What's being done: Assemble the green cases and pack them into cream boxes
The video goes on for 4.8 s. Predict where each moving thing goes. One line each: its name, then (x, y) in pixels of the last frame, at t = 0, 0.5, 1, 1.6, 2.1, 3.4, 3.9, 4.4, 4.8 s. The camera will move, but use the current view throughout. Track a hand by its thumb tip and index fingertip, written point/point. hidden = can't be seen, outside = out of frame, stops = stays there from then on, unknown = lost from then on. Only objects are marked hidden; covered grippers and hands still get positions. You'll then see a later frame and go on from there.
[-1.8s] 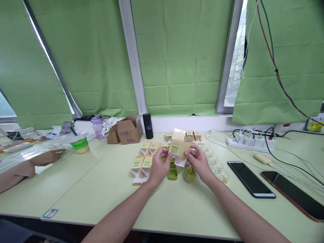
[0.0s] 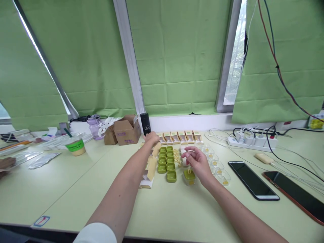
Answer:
green case shell: (188, 176) (188, 176) (188, 176) (189, 174) (184, 155) (187, 154) (185, 156) (184, 157) (183, 160)
clear plastic cover: (188, 181) (188, 181) (188, 181) (190, 180) (186, 158) (191, 155) (187, 156) (186, 158) (186, 160)
small gold stem with ring: (189, 171) (189, 171) (189, 171) (190, 170) hidden (181, 155) (179, 156) (178, 157) (177, 157)
left hand: (159, 138)/(156, 138) (153, 146)/(154, 144) (167, 148)/(169, 145) (189, 180)/(190, 172) (183, 156)/(181, 150) (179, 159)/(180, 152) (177, 156)/(179, 151) (178, 156)/(179, 152) (178, 156)/(178, 158)
right hand: (184, 152)/(185, 150) (186, 152)/(186, 150) (193, 152)/(193, 150) (194, 154)/(194, 153) (190, 158)/(190, 152) (193, 157)/(192, 151) (189, 160)/(194, 150) (186, 164)/(192, 151) (185, 166)/(188, 154)

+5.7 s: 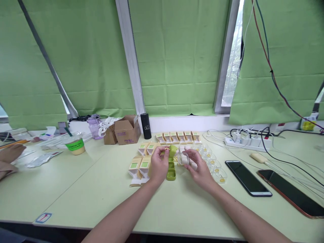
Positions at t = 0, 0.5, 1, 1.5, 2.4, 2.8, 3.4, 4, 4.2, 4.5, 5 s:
green case shell: (173, 151) (170, 151) (170, 151) (171, 151) (171, 155) (176, 151) (180, 154) (179, 156) (179, 157) (179, 159) (176, 158)
clear plastic cover: (184, 159) (204, 162) (206, 174) (207, 174) hidden hidden hidden hidden hidden hidden hidden
white rounded insert: hidden hidden hidden hidden (174, 156) (181, 153) (184, 154) (184, 154) (182, 155) (181, 156) (180, 157)
left hand: (169, 149)/(168, 151) (167, 147)/(165, 151) (170, 148)/(168, 152) (170, 149)/(168, 152) (171, 152)/(169, 154) (171, 149)/(170, 152) (171, 149)/(169, 152) (176, 153)/(174, 152) (178, 154)/(177, 152) stops
right hand: (184, 165)/(185, 153) (202, 161)/(201, 161) (213, 177)/(210, 180) (216, 178)/(213, 180) (180, 157)/(170, 152) (179, 156)/(180, 150) (184, 153)/(183, 152) (181, 158)/(184, 151) (179, 159)/(184, 151) (178, 160)/(181, 151) (181, 161)/(177, 152)

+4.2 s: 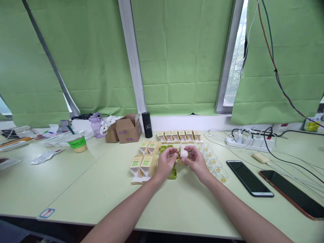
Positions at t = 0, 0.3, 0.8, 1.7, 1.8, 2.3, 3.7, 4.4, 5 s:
green case shell: (180, 156) (180, 158) (178, 157) (178, 155) (178, 155) (179, 154) (173, 148) stops
white rounded insert: (184, 154) (182, 155) (182, 156) (180, 155) (180, 155) (184, 155) (195, 145) (194, 145) (191, 149)
left hand: (180, 153)/(178, 151) (181, 154)/(180, 150) (180, 156)/(180, 150) (176, 155)/(181, 151) (176, 155)/(181, 151) (181, 158)/(180, 149) (173, 149)/(171, 143) stops
right hand: (181, 158)/(185, 150) (179, 159)/(182, 150) (182, 160)/(179, 151) (182, 159)/(178, 153) (182, 158)/(178, 153) (181, 157)/(182, 152) (198, 144)/(195, 147) (194, 146)/(195, 143) (187, 152)/(188, 143)

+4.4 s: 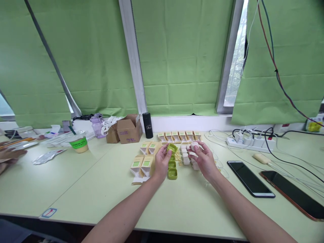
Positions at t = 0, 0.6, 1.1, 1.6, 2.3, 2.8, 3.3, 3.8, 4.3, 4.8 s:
green case shell: (173, 148) (173, 148) (172, 148) (173, 149) (175, 149) (178, 152) (182, 155) stops
white rounded insert: (194, 146) (192, 150) (187, 159) (187, 165) (187, 166) hidden hidden hidden hidden hidden
small gold stem with ring: hidden hidden hidden hidden hidden hidden hidden (187, 157) (182, 155) (179, 155)
left hand: (172, 149)/(170, 143) (173, 149)/(171, 144) (173, 150)/(171, 144) (173, 150)/(171, 145) (175, 152)/(172, 146) (181, 158)/(175, 149) (186, 161)/(180, 156) (182, 158)/(178, 152) (180, 157)/(176, 152) (179, 159)/(179, 153)
right hand: (195, 146)/(196, 143) (187, 153)/(188, 144) (190, 163)/(186, 157) (193, 168)/(187, 166) (192, 165)/(186, 159) (184, 161)/(183, 151) stops

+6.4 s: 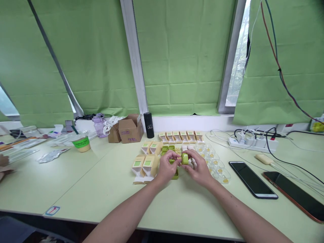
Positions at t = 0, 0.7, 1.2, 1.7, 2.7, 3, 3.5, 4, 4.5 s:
green case shell: (185, 159) (185, 155) (183, 155) (182, 159) (183, 159) (182, 158) (182, 157) (176, 151) (171, 147)
left hand: (181, 158)/(180, 160) (181, 159)/(180, 150) (185, 161)/(184, 150) (183, 162)/(186, 153) (182, 162)/(185, 153) (182, 161)/(185, 152) (181, 160)/(184, 151) (176, 155)/(175, 146) (172, 151)/(169, 143)
right hand: (184, 164)/(182, 154) (185, 158)/(185, 145) (187, 160)/(184, 150) (188, 158)/(182, 158) (189, 157)/(185, 159) (189, 157)/(185, 159) (188, 157)/(185, 160) (187, 158)/(184, 160) (184, 162)/(181, 165)

